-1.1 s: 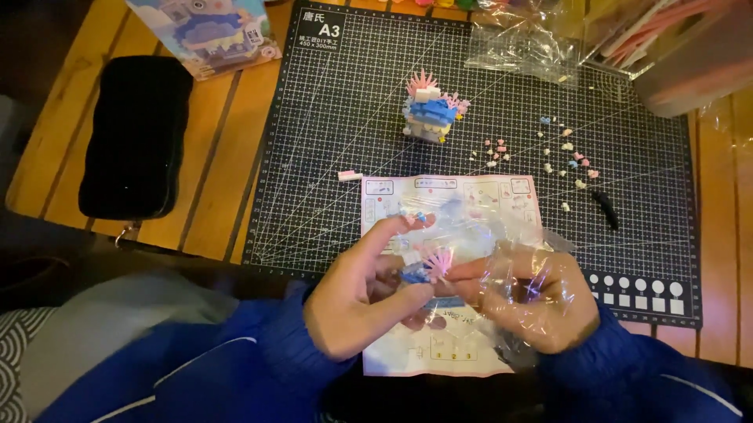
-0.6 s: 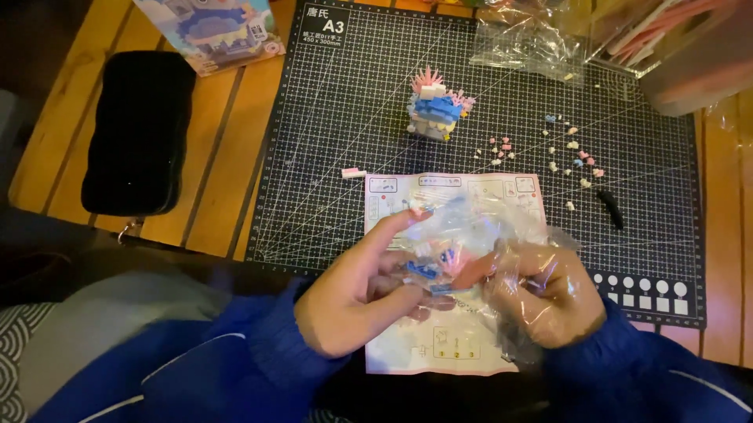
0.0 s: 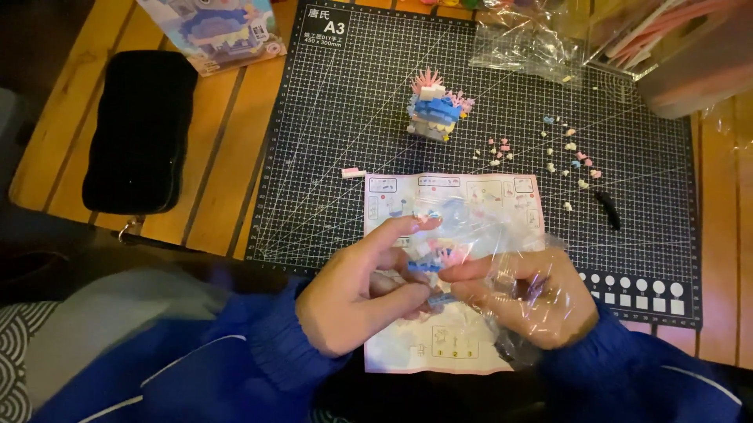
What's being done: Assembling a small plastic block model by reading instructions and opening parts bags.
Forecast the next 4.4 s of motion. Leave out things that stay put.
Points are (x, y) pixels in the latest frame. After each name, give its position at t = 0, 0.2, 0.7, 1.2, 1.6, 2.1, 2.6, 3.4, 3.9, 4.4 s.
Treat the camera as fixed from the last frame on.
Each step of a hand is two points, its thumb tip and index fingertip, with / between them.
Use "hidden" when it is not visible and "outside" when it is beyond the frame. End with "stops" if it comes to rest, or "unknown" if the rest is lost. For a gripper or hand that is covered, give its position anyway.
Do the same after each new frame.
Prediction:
clear plastic bag of blue, pink and white blocks: (473, 268) (473, 267) (462, 269) (447, 227) (463, 194) (488, 153) (483, 160) (464, 177) (461, 176) (443, 164)
left hand: (425, 291)/(438, 228) (431, 286)/(439, 233) (422, 289)/(424, 248) (412, 250)/(412, 217) (436, 212)/(430, 174) (452, 173)/(451, 141) (435, 185)/(441, 142) (426, 203)/(427, 161) (414, 200)/(415, 165) (395, 192)/(395, 144)
right hand: (460, 289)/(445, 280) (459, 290)/(445, 276) (438, 291)/(437, 280) (425, 249)/(430, 248) (446, 213)/(443, 200) (476, 162)/(470, 159) (452, 195)/(462, 179) (443, 200)/(452, 183) (447, 187)/(444, 185) (494, 180)/(496, 177)

